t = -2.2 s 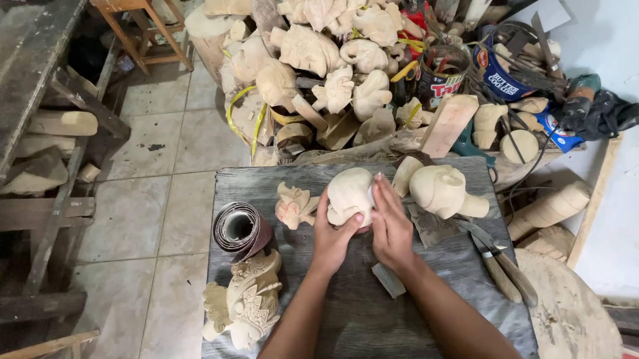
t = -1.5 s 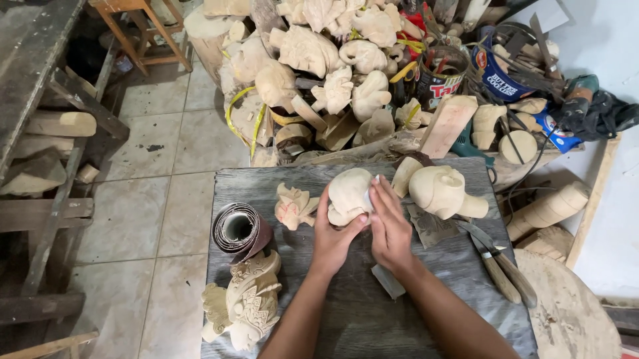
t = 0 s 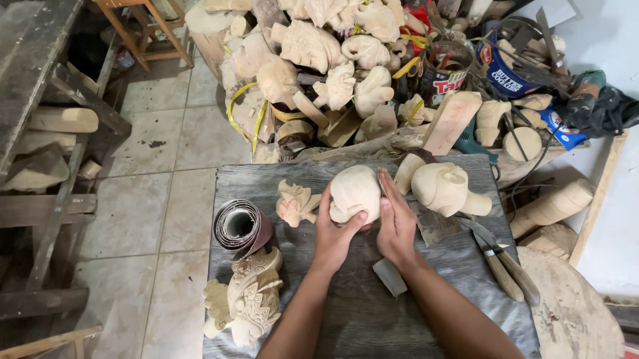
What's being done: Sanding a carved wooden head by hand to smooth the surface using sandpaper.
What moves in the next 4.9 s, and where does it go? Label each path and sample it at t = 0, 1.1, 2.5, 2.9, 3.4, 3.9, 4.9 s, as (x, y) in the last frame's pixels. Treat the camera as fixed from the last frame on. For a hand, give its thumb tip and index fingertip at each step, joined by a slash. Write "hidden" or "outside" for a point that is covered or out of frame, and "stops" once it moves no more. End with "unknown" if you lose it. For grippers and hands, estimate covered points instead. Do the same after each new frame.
left hand: (365, 215)/(331, 181) (380, 219)/(335, 176) (381, 221)/(333, 179) (382, 220)/(336, 180) (381, 221)/(333, 179) (375, 225)/(333, 180) (366, 221)/(336, 181)

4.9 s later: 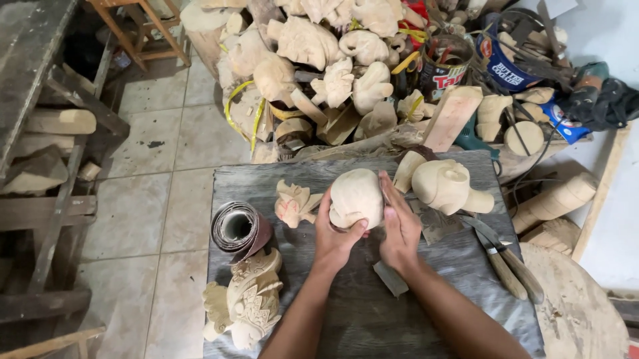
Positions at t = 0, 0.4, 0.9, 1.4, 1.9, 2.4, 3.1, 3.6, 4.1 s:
small folded sandpaper piece: (381, 185) (378, 184) (373, 189) (373, 191) (376, 185) (371, 187) (370, 187) (374, 185) (365, 196)
left hand: (367, 221)/(335, 180) (366, 217)/(329, 179) (367, 212)/(326, 179) (375, 218)/(329, 179) (377, 218)/(329, 178) (375, 218)/(329, 180) (375, 219)/(331, 179) (381, 221)/(334, 180) (378, 226)/(335, 181)
right hand: (389, 205)/(383, 181) (387, 204)/(380, 178) (377, 211)/(373, 187) (375, 214)/(372, 190) (383, 202)/(379, 177) (374, 209)/(370, 184) (372, 209)/(369, 187) (379, 202)/(376, 179) (362, 220)/(359, 198)

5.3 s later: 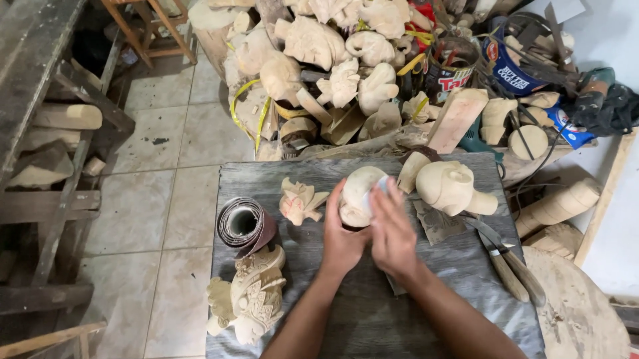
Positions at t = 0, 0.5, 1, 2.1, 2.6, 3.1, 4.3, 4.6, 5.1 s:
small folded sandpaper piece: (375, 192) (387, 182) (379, 188) (382, 186) (384, 186) (382, 185) (387, 180) (390, 178) (376, 194)
right hand: (370, 217)/(367, 194) (391, 199)/(387, 176) (375, 217)/(369, 192) (381, 213)/(380, 188) (390, 203)/(388, 177) (384, 207)/(381, 182) (390, 201)/(384, 178) (397, 199)/(392, 174) (380, 213)/(375, 191)

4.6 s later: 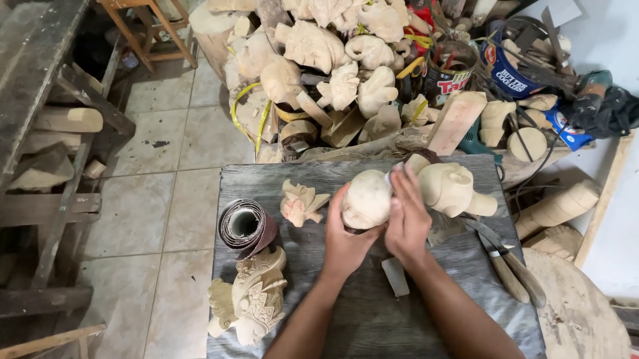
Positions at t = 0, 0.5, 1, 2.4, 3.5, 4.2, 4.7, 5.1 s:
small folded sandpaper piece: (390, 178) (376, 195) (390, 184) (388, 186) stops
left hand: (388, 228)/(346, 185) (383, 222)/(339, 182) (383, 224)/(340, 180) (380, 223)/(343, 179) (373, 223)/(344, 185) (367, 219)/(352, 189) (357, 214)/(336, 182) (361, 215)/(338, 181)
right hand: (396, 200)/(392, 175) (380, 214)/(375, 192) (397, 198)/(390, 175) (396, 202)/(389, 180) (392, 210)/(389, 185) (392, 210)/(386, 186) (396, 204)/(389, 180) (394, 203)/(389, 180)

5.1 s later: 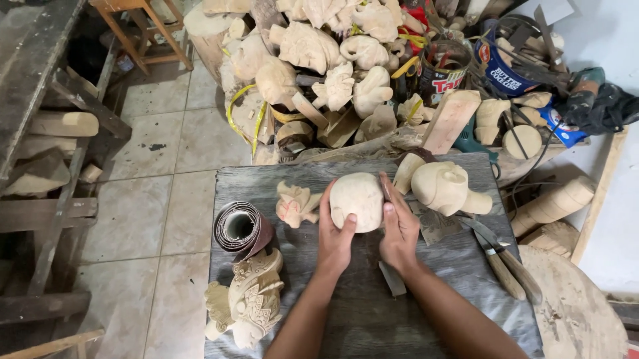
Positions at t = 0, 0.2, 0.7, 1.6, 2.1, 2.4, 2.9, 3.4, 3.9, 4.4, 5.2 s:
left hand: (357, 216)/(334, 182) (381, 231)/(332, 182) (369, 224)/(331, 181) (363, 221)/(332, 182) (365, 225)/(340, 183) (364, 225)/(339, 183) (359, 219)/(333, 183) (365, 222)/(338, 183) stops

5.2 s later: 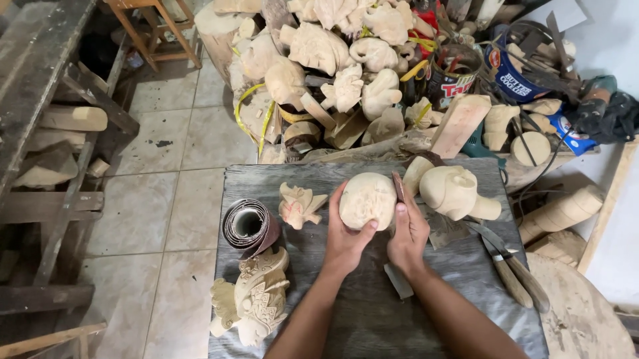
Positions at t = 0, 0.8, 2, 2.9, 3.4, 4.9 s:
small folded sandpaper piece: (398, 187) (398, 189) (384, 200) (373, 203) (382, 193) (375, 203)
right hand: (402, 202)/(397, 180) (402, 204)/(396, 179) (387, 217)/(387, 192) (376, 221)/(376, 197) (387, 212)/(384, 187) (380, 220)/(375, 198)

